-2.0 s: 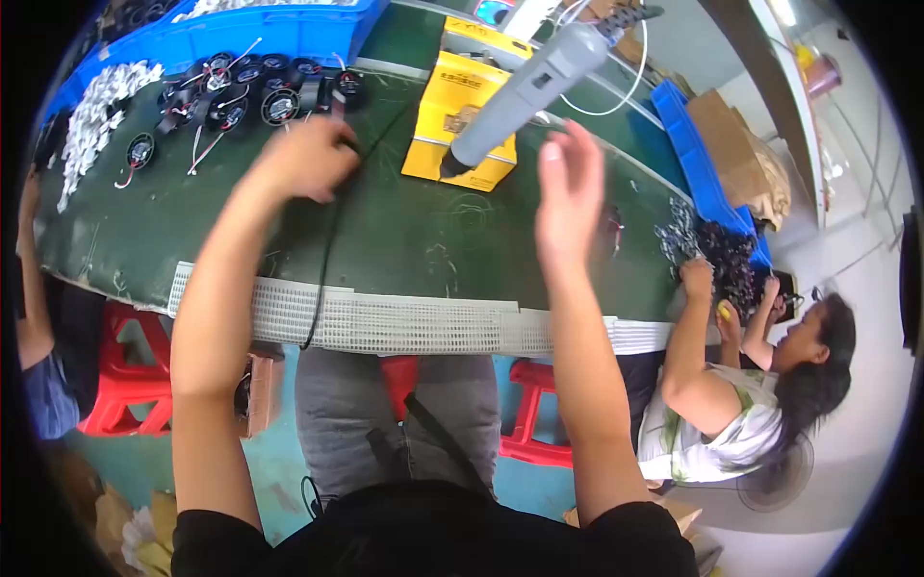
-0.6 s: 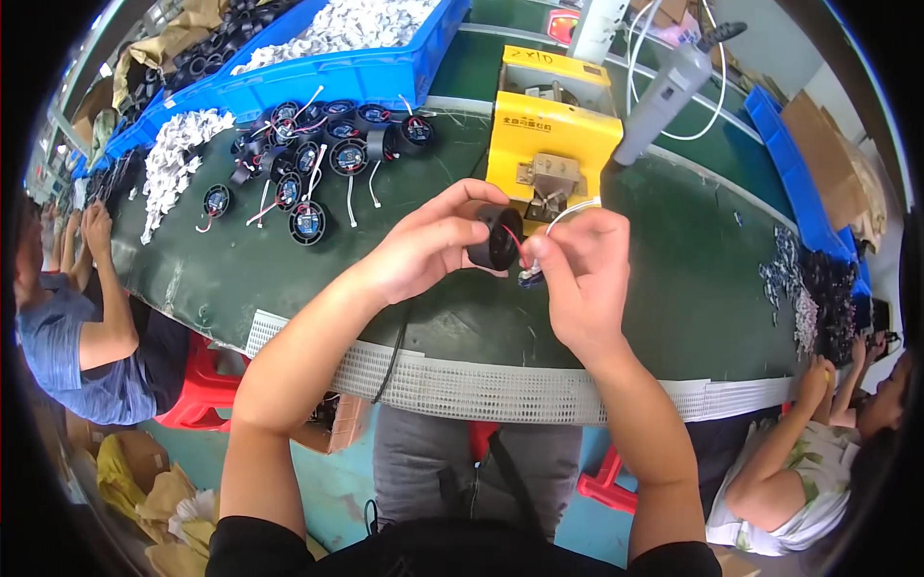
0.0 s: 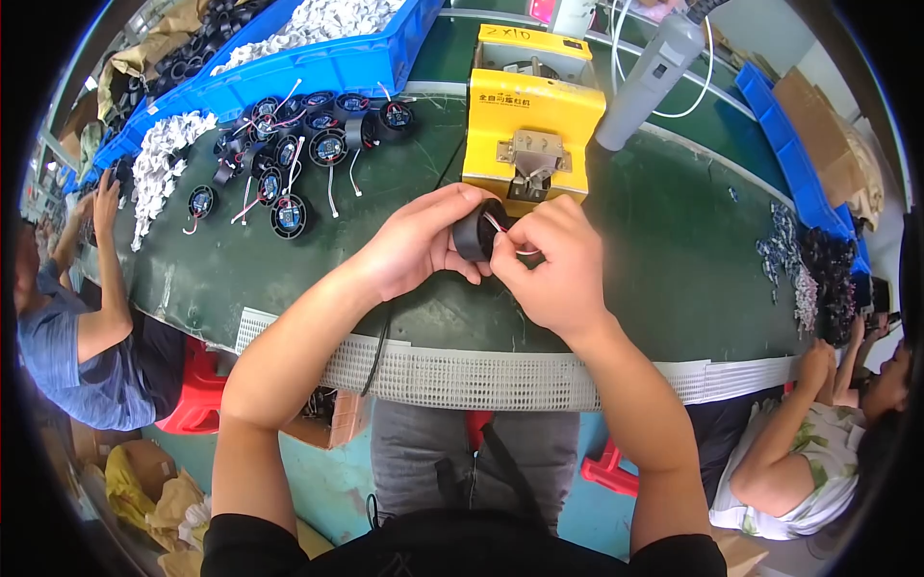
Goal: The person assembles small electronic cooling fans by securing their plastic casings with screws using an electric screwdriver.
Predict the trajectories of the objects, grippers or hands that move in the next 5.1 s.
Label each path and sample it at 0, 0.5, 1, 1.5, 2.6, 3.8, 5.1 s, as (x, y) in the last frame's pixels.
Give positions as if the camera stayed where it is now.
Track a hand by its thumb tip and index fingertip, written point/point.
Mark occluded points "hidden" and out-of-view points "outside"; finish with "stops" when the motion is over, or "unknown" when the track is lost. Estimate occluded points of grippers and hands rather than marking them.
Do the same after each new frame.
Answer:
grey electric screwdriver: (648, 84) (648, 84) (648, 84) (648, 84) (697, 78) (600, 139) (639, 93)
round black fan with wires: (481, 231) (480, 209) (492, 209) (491, 221) (504, 248) (504, 245) hidden
left hand: (464, 186)/(499, 204) (452, 176)/(488, 169) (455, 193)/(488, 166) (467, 205)/(507, 169) (504, 245)/(526, 223) (502, 239)/(524, 227) (335, 131)/(304, 88)
right hand: (503, 238)/(520, 247) (535, 218)/(545, 198) (532, 210)/(524, 204) (508, 229)/(513, 205) (642, 65)/(671, 49) (535, 142)/(546, 104) (730, 235)/(779, 226)

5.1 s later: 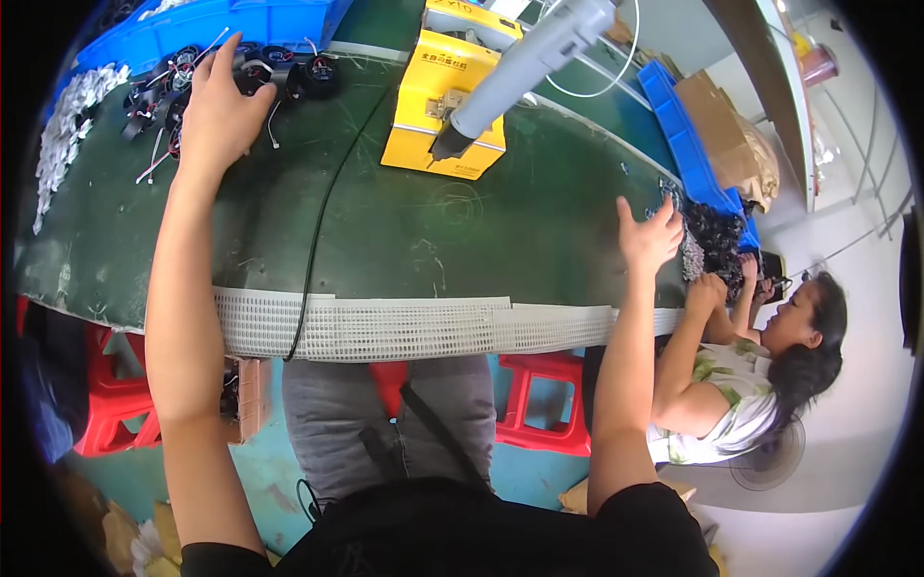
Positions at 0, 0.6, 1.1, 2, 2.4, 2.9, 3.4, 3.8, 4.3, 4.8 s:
grey electric screwdriver: (520, 75) (520, 75) (520, 75) (520, 75) (520, 75) (520, 75) (520, 75) (520, 75) (637, 82) (591, 57)
round black fan with wires: hidden (448, 245) (405, 170) (408, 186) (410, 156) (419, 166) (422, 178) (412, 191) (413, 205) (411, 202)
left hand: (260, 83)/(238, 35) (445, 215)/(466, 210) (390, 154)/(424, 134) (392, 146)/(422, 151) (377, 124)/(410, 114) (397, 144)/(432, 121) (412, 153)/(436, 126) (420, 185)/(432, 152) (421, 196)/(433, 183) (419, 192)/(426, 184)
right hand: (622, 203)/(670, 198) (404, 268)/(451, 170) (455, 165)/(440, 164) (429, 190)/(444, 167) (461, 164)/(471, 149) (435, 179)/(437, 159) (420, 185)/(442, 145) (477, 160)/(485, 143) (563, 54)/(588, 41) (496, 49)/(525, 34)

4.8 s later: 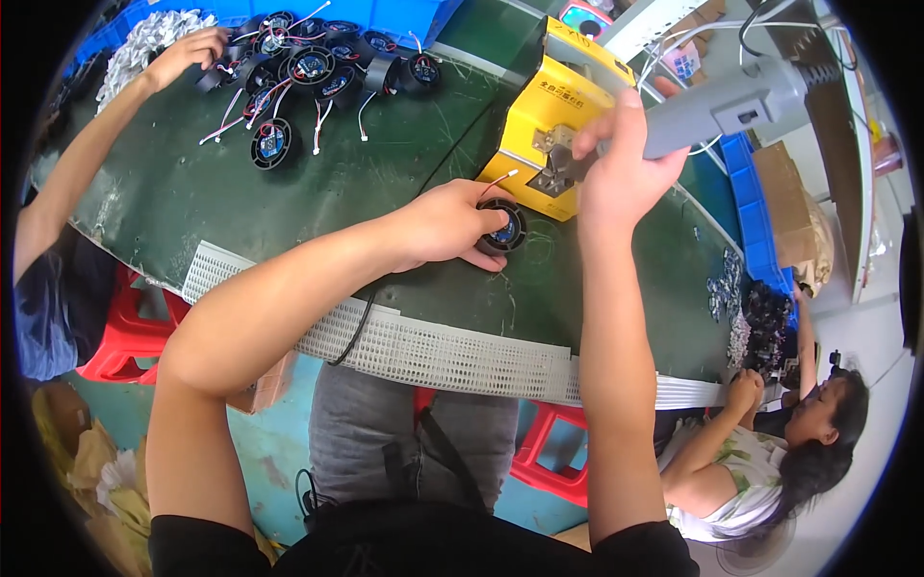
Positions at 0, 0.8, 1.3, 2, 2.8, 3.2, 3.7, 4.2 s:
grey electric screwdriver: (693, 115) (656, 158) (644, 151) (701, 156) stops
round black fan with wires: (498, 226) (499, 224) (497, 222) (387, 88) stops
round black fan with wires: hidden hidden (680, 297) (637, 258) (561, 200) (534, 191) (540, 205) (547, 204)
left hand: (508, 217)/(514, 210) (507, 214)/(520, 215) (503, 211)/(514, 214) (399, 77)/(372, 24) (492, 163)/(522, 164) (486, 191)/(514, 148) (492, 160)/(515, 153) (495, 170)/(524, 156)
right hand: (624, 94)/(650, 83) (572, 143)/(602, 113) (560, 148)/(583, 111) (687, 254)/(720, 263) (517, 215)/(558, 159) (539, 214)/(546, 217) (533, 219)/(545, 228) (522, 215)/(526, 208)

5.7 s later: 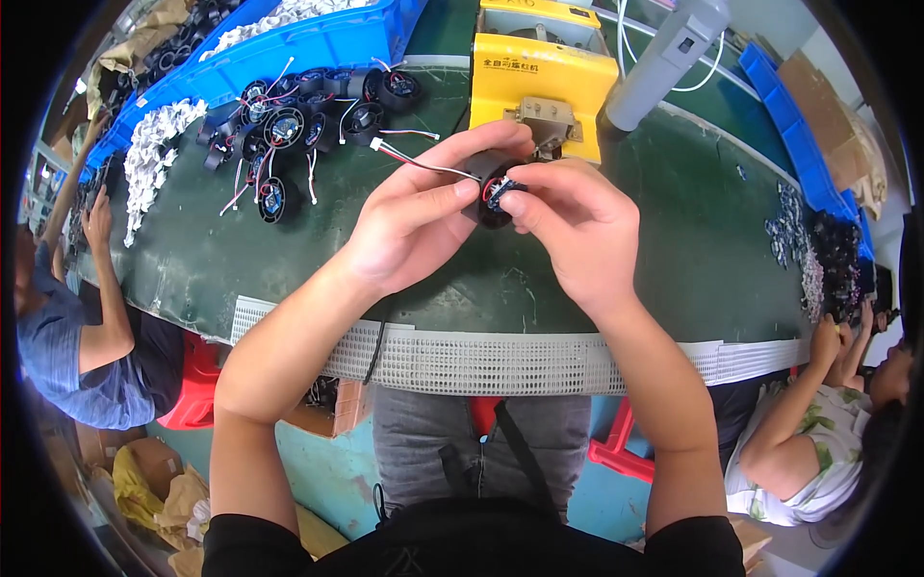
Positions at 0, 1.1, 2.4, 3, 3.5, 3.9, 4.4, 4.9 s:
grey electric screwdriver: (664, 65) (658, 28) (596, 106) (579, 109) (666, 60) stops
round black fan with wires: (491, 189) (510, 223) (513, 219) (501, 213) (395, 131) (317, 80) stops
round black fan with wires: hidden hidden hidden (691, 268) (729, 238) (633, 257) (496, 183) (496, 197)
left hand: (472, 181)/(509, 119) (507, 213)/(522, 202) (505, 209)/(523, 207) (488, 203)/(502, 196) (396, 108)/(376, 74) (535, 269)/(549, 251) (476, 165)/(522, 164) (470, 161)/(511, 162)
right hand: (508, 205)/(514, 172) (589, 17)/(634, 5) (518, 120)/(559, 74) (545, 138)/(582, 84) (704, 230)/(733, 211) (607, 254)/(622, 233) (526, 181)/(527, 148) (542, 171)/(527, 177)

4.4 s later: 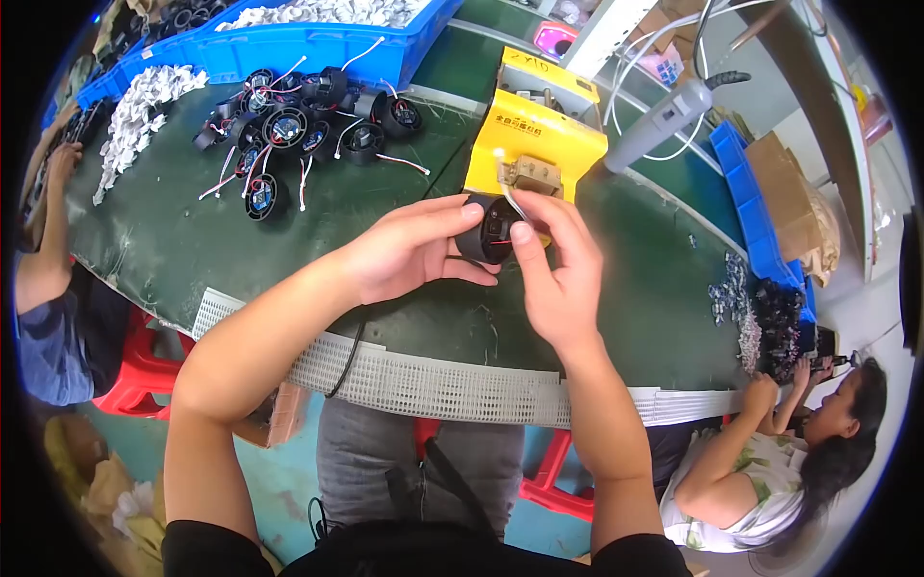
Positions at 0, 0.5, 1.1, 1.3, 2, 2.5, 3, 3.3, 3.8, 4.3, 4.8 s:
grey electric screwdriver: (657, 127) (657, 127) (657, 127) (657, 127) (657, 127) (657, 127) (657, 127) (657, 127) (653, 148) (654, 114) (603, 173)
round black fan with wires: (491, 229) (485, 241) (468, 231) (470, 224) (475, 214) (494, 228) (484, 233) (490, 237) (481, 248) stops
left hand: (472, 209)/(508, 214) (467, 204)/(496, 209) (451, 177)/(493, 204) (446, 171)/(489, 200) (440, 171)/(478, 167) (463, 194)/(501, 176) (463, 199)/(498, 182) (489, 235)/(510, 184) (485, 246)/(506, 223) (483, 248)/(496, 238) (482, 246)/(496, 239)
right hand: (511, 230)/(517, 201) (526, 223)/(511, 226) (505, 243)/(509, 267) (499, 235)/(504, 256) (508, 235)/(528, 211) (509, 243)/(514, 220) (489, 246)/(495, 219) (487, 244)/(507, 205) (596, 164)/(655, 145) (596, 91)/(626, 84) (563, 147)/(592, 127)

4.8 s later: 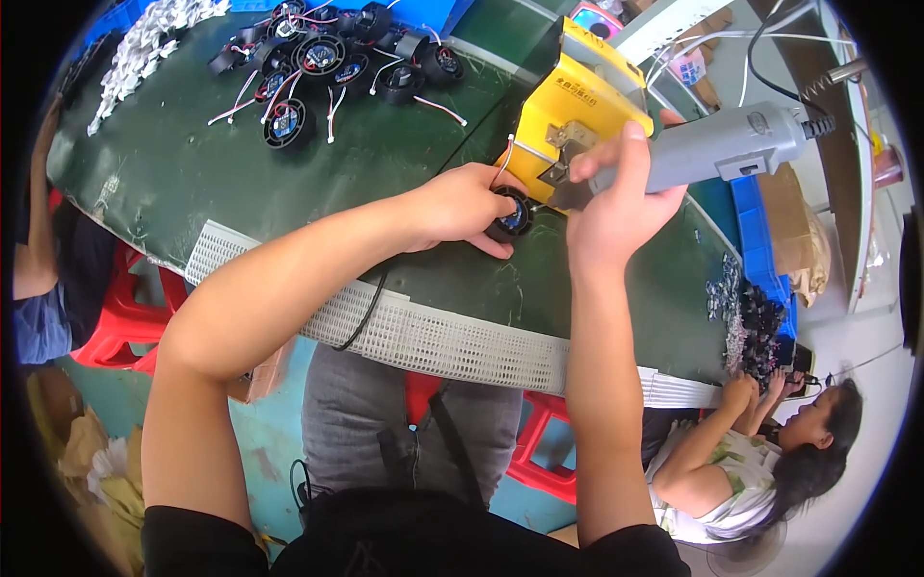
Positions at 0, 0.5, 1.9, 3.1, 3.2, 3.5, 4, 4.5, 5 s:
grey electric screwdriver: (693, 153) (661, 156) (711, 161) (711, 147) (711, 148) (719, 151) stops
round black fan with wires: (507, 212) (507, 212) (369, 94) stops
round black fan with wires: hidden hidden hidden (733, 324) (733, 324) (733, 324) (585, 276) (519, 218) (527, 204)
right hand: (630, 121)/(651, 110) (598, 131)/(626, 107) (598, 131)/(626, 120) (609, 140)/(638, 128) (619, 138)/(628, 125) (699, 227)/(731, 228) (550, 301)/(591, 228) (540, 235)/(521, 222) (561, 242)/(556, 236)

